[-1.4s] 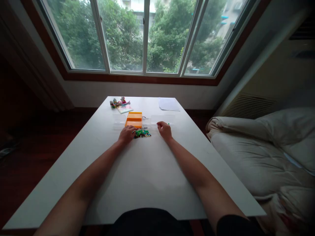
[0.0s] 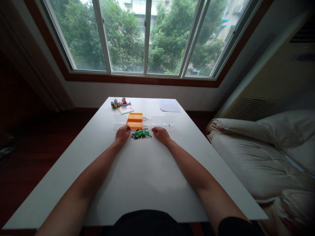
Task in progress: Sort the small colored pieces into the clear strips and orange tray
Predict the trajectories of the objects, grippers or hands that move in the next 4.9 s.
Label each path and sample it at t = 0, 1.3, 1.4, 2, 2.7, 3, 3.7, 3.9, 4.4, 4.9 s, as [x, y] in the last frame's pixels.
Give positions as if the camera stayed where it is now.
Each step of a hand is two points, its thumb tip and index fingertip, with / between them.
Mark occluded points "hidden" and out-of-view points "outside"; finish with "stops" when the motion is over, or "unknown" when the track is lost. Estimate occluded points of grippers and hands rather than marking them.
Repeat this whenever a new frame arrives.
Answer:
small blue piece: [129, 129] [122, 124] stops
small green piece: hidden [151, 132] [151, 132] [155, 131] [169, 124] [169, 125] [169, 125] [169, 125] hidden hidden
small green piece: hidden hidden hidden hidden hidden hidden [150, 133] [151, 132] [164, 125] [167, 124]
left hand: [129, 131]/[131, 130] [118, 126]/[119, 121] [119, 126]/[120, 121] [129, 129]/[132, 130] [131, 131]/[134, 131] [134, 133]/[136, 133] [135, 134]/[138, 134] [136, 134]/[138, 134] [132, 133]/[137, 133] [132, 133]/[135, 134]
right hand: [154, 131]/[152, 131] [152, 133]/[150, 132] [153, 133]/[150, 132] [156, 130]/[154, 130] [171, 122]/[169, 121] [155, 130]/[152, 130] [152, 134]/[150, 134] [153, 133]/[151, 133] [165, 124]/[164, 123] [168, 124]/[166, 123]

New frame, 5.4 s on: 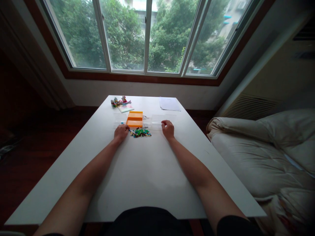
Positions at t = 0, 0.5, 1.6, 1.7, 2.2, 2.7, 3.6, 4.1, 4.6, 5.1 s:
small dark red piece: hidden hidden hidden hidden hidden [133, 132] [128, 123] [129, 122] hidden hidden
left hand: [127, 129]/[130, 129] [130, 130]/[131, 130] [121, 124]/[121, 120] [123, 125]/[124, 122] [131, 131]/[133, 132] [132, 132]/[133, 132] [127, 125]/[128, 124] [128, 127]/[128, 121] [132, 129]/[135, 128] [133, 131]/[136, 130]
right hand: [164, 124]/[162, 123] [163, 124]/[161, 124] [160, 126]/[158, 125] [160, 126]/[158, 125] [160, 126]/[158, 126] [160, 126]/[158, 126] [160, 126]/[157, 126] [159, 127]/[156, 126] [152, 133]/[148, 131] [151, 133]/[147, 131]

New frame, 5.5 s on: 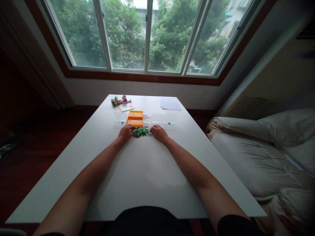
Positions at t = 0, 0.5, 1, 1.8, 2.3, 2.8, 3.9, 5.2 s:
small green piece: [151, 130] [152, 130] [151, 130] [168, 122] [172, 123] stops
left hand: [133, 130]/[137, 129] [133, 130]/[137, 129] [133, 130]/[137, 129] [134, 130]/[137, 129] [134, 131]/[137, 129] [133, 131]/[136, 130] [123, 123]/[123, 122] [132, 129]/[132, 129]
right hand: [153, 132]/[150, 133] [154, 132]/[151, 131] [153, 132]/[151, 133] [169, 122]/[168, 120] [161, 125]/[159, 124] stops

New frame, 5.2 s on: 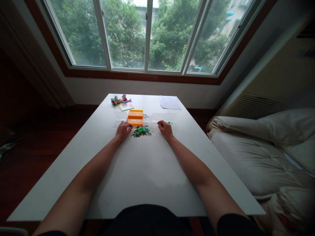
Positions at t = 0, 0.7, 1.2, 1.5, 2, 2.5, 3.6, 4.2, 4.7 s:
small blue piece: [132, 128] [121, 121] hidden hidden hidden hidden hidden hidden hidden
left hand: [132, 128]/[132, 128] [121, 120]/[121, 119] [123, 122]/[123, 119] [124, 122]/[124, 119] [124, 123]/[125, 120] [124, 123]/[125, 120] [129, 126]/[132, 125] [141, 132]/[144, 131] [138, 131]/[140, 130]
right hand: [160, 125]/[158, 124] [152, 131]/[149, 130] [152, 131]/[148, 129] [153, 131]/[148, 128] [154, 130]/[148, 129] [155, 130]/[153, 130] [158, 126]/[155, 125] [152, 131]/[149, 131] [147, 132]/[146, 133]

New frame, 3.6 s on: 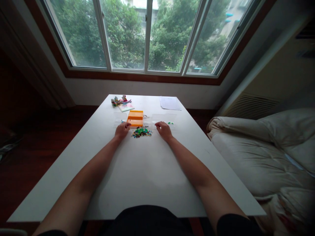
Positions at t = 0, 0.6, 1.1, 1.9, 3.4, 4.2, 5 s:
left hand: [129, 126]/[132, 126] [141, 132]/[144, 132] [138, 132]/[140, 131] [141, 136]/[146, 136] [132, 144]/[138, 141] [134, 138]/[136, 140] [126, 126]/[126, 125]
right hand: [158, 126]/[155, 126] [152, 132]/[149, 132] [147, 133]/[146, 134] [151, 129]/[149, 130] stops

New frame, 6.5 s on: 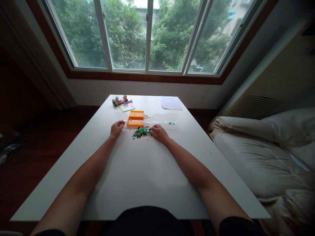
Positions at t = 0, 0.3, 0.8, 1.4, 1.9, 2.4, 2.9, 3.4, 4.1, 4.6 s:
small green piece: hidden hidden [150, 132] [157, 124] [169, 123] [170, 124] [170, 124] [170, 124] [170, 124] hidden
small green piece: hidden hidden hidden hidden hidden hidden hidden hidden [146, 135] [164, 123]
left hand: [123, 125]/[125, 123] [132, 129]/[134, 129] [135, 132]/[138, 130] [135, 134]/[139, 132] [136, 132]/[140, 131] [144, 139]/[147, 139] [140, 136]/[143, 136] [139, 135]/[142, 136] [140, 135]/[142, 136] [145, 140]/[146, 140]
right hand: [151, 133]/[149, 130] [151, 133]/[149, 132] [152, 133]/[149, 133] [160, 124]/[157, 123] [168, 121]/[167, 120] [159, 126]/[157, 126] [148, 136]/[146, 135] [147, 137]/[145, 137] [148, 137]/[146, 137] [165, 122]/[164, 122]

